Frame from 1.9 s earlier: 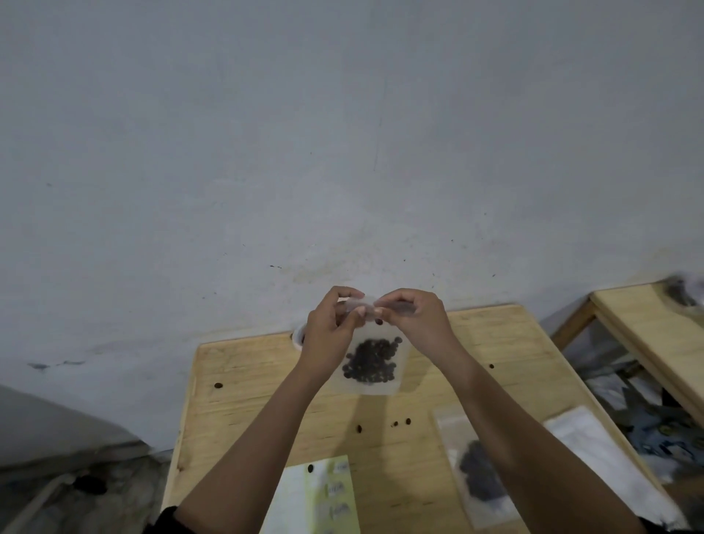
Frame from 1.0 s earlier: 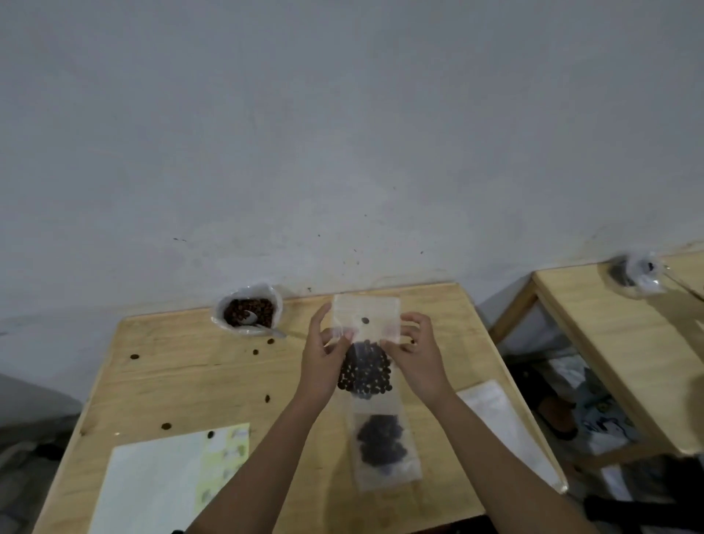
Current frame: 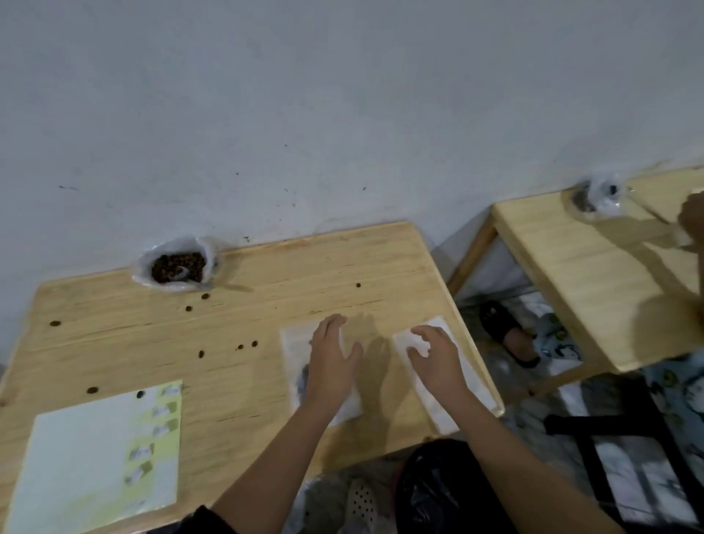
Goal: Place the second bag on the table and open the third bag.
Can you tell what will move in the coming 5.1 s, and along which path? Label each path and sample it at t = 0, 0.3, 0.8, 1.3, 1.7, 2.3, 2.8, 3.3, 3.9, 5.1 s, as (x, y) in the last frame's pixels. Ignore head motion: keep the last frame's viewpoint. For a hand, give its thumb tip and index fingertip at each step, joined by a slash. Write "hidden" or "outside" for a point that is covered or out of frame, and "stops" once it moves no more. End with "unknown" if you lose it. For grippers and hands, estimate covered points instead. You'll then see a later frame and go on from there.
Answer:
translucent plastic zip bag: (445, 372) (439, 372) (441, 369) (405, 320) (260, 280) (90, 251) (91, 250) (106, 259) (96, 261) outside
left hand: (357, 340)/(347, 317) (419, 378)/(398, 340) (423, 372)/(401, 336) (379, 295)/(375, 276) (243, 247)/(248, 227) (143, 232)/(139, 206) (133, 239)/(135, 216) (129, 249)/(145, 242) (95, 252)/(115, 236) (84, 268)/(50, 197)
right hand: (408, 347)/(411, 329) (456, 365)/(463, 347) (459, 357)/(466, 353) (417, 290)/(412, 281) (264, 243)/(264, 239) (130, 198)/(129, 207) (126, 224)/(129, 219) (155, 234)/(150, 226) (164, 240)/(146, 242) (46, 247)/(51, 227)

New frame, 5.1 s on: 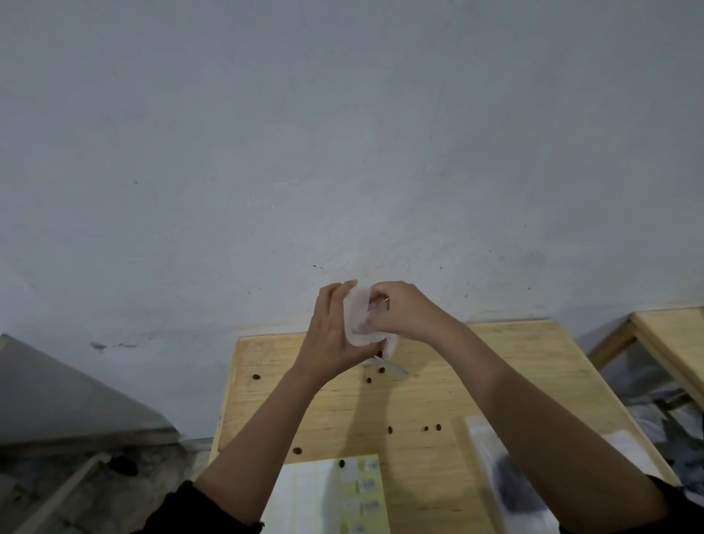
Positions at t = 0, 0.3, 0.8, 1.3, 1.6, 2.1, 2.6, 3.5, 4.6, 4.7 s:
translucent plastic zip bag: (363, 317) (360, 322) (322, 373) (333, 375) (336, 372) (333, 373) (332, 374) (328, 378) (326, 383) (324, 384)
metal spoon: (391, 364) (391, 364) (377, 355) (396, 333) (392, 327) (381, 338) (389, 337) (382, 341) (383, 345) (377, 348)
left hand: (388, 344)/(357, 281) (386, 337)/(364, 287) (350, 379)/(330, 329) (363, 381)/(341, 332) (367, 371)/(343, 328) (365, 371)/(343, 323) (370, 370)/(346, 319) (364, 373)/(341, 327) (360, 386)/(341, 333) (359, 386)/(342, 336)
right hand: (360, 322)/(362, 306) (357, 329)/(354, 306) (390, 369)/(398, 359) (418, 325)/(414, 331) (409, 325)/(403, 323) (400, 337)/(394, 341) (415, 328)/(409, 333) (408, 340)/(401, 340) (405, 344)/(399, 343) (397, 348)/(391, 346)

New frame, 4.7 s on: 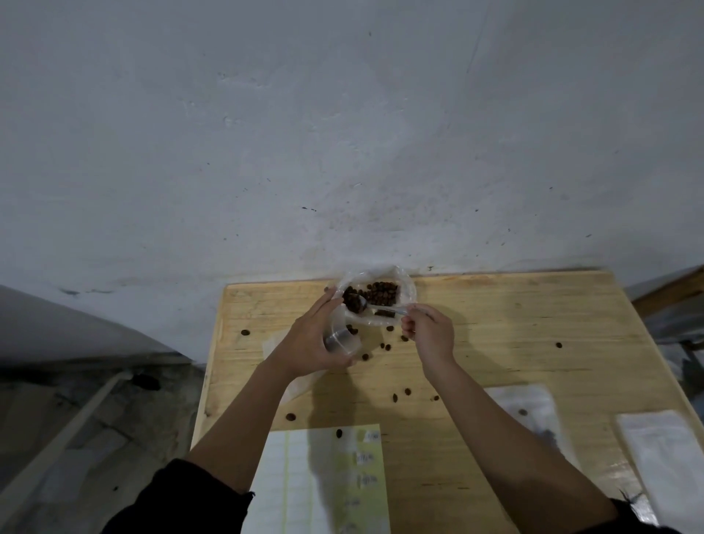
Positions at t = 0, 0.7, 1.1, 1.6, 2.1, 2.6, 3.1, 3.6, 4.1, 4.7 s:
translucent plastic zip bag: (319, 352) (321, 351) (322, 358) (318, 358) (367, 326) (405, 359) (401, 348) (406, 338) (426, 352) (546, 370)
metal spoon: (385, 308) (403, 306) (412, 314) (395, 315) stops
left hand: (359, 359)/(342, 293) (363, 351)/(341, 288) (365, 358)/(342, 296) (351, 355)/(318, 291) (398, 329)/(354, 258) (430, 337)/(390, 261) (380, 269)/(376, 249) (397, 277)/(392, 253) (419, 294)/(416, 264) (500, 288)/(509, 267)
right hand: (410, 310)/(402, 308) (440, 305)/(434, 305) (449, 305)/(437, 305) (412, 329)/(408, 325) (433, 310)/(427, 299) (426, 300)/(436, 319) (430, 279)/(442, 257) (413, 284)/(417, 276) (431, 289)/(444, 281) (564, 307)/(582, 296)

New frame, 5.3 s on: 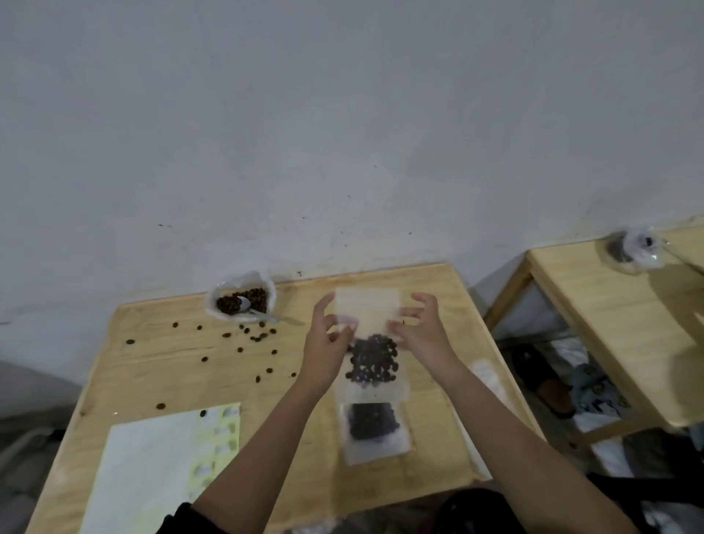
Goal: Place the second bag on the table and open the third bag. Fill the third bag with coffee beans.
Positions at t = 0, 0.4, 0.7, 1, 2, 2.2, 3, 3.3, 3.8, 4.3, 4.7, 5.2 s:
translucent plastic zip bag: (371, 347) (371, 399) (367, 412) stops
translucent plastic zip bag: (484, 407) (484, 407) (484, 407) (484, 407) (486, 412) (486, 405) (391, 333) (294, 301) (226, 288) (225, 288) (227, 285) (227, 298)
left hand: (352, 323)/(336, 292) (359, 386)/(338, 356) (368, 382)/(348, 354) (435, 369)/(428, 353) (455, 410)/(453, 393) (459, 409)/(451, 390) (360, 306)/(362, 297) (285, 275)/(288, 265) (226, 278)/(234, 264) (232, 279)/(236, 262) (229, 281)/(236, 265) (221, 292)/(231, 283)
right hand: (386, 321)/(406, 296) (386, 393)/(389, 373) (413, 388)/(413, 373) (491, 386)/(493, 376) (512, 405)/(516, 402) (507, 398)/(510, 386) (407, 305)/(398, 298) (304, 282)/(313, 269) (225, 257)/(230, 264) (235, 260)/(231, 261) (232, 265)/(226, 266) (240, 281)/(231, 277)

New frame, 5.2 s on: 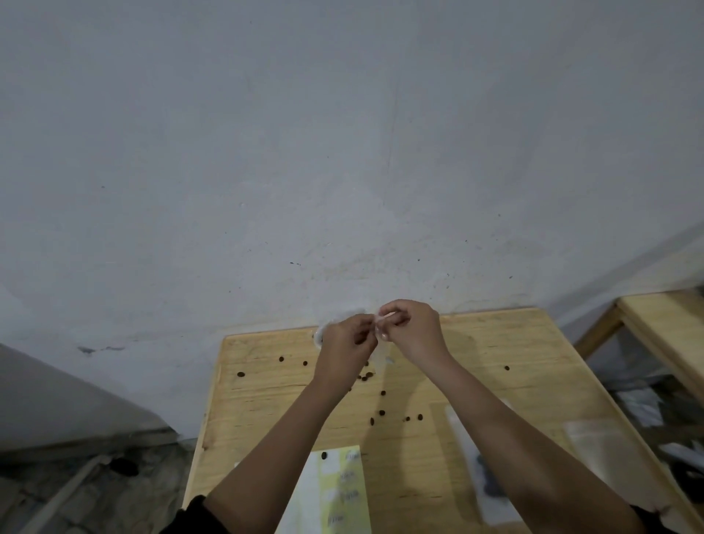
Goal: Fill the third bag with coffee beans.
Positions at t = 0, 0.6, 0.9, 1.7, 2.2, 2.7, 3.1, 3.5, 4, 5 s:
translucent plastic zip bag: (381, 339) (394, 350) (379, 341) (369, 335) (362, 335) (343, 333) (314, 357) (315, 366) (312, 360) (313, 358)
metal spoon: (376, 353) (376, 353) (376, 353) (376, 353) (376, 353) (376, 353) (376, 353) (360, 346) (361, 329) (382, 332)
left hand: (370, 332)/(379, 324) (382, 335)/(382, 315) (404, 383)/(370, 291) (396, 360)/(368, 294) (389, 361)/(368, 297) (363, 360)/(345, 302) (332, 373)/(321, 322) (334, 374)/(328, 332) (339, 358)/(327, 326) (344, 369)/(327, 320)
right hand: (385, 322)/(379, 318) (396, 322)/(389, 314) (389, 317)/(377, 308) (386, 321)/(364, 328) (360, 339)/(365, 318) (349, 335)/(347, 318) (385, 346)/(381, 337) (373, 356)/(378, 352) (376, 326)/(369, 330) (402, 335)/(396, 332)

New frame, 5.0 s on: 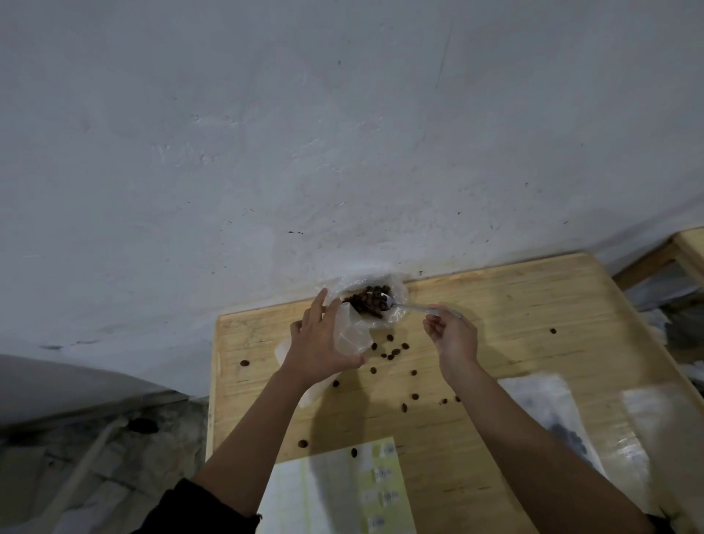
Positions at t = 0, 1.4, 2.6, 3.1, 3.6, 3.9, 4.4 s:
translucent plastic zip bag: (330, 346) (329, 352) (333, 350) (328, 351) (326, 353) (322, 356) (353, 330)
metal spoon: (411, 307) (405, 314) (394, 318) (404, 318) (406, 312) (384, 324) (401, 334)
left hand: (370, 358)/(341, 295) (364, 364)/(339, 302) (364, 367)/(345, 304) (367, 364)/(339, 301) (363, 371)/(340, 305) (358, 369)/(334, 304) (380, 352)/(340, 285)
right hand: (436, 309)/(430, 308) (435, 315)/(426, 311) (417, 323)/(410, 319) (435, 309)/(422, 310) (424, 318)/(418, 312) (398, 341)/(395, 334) (430, 325)/(424, 313)

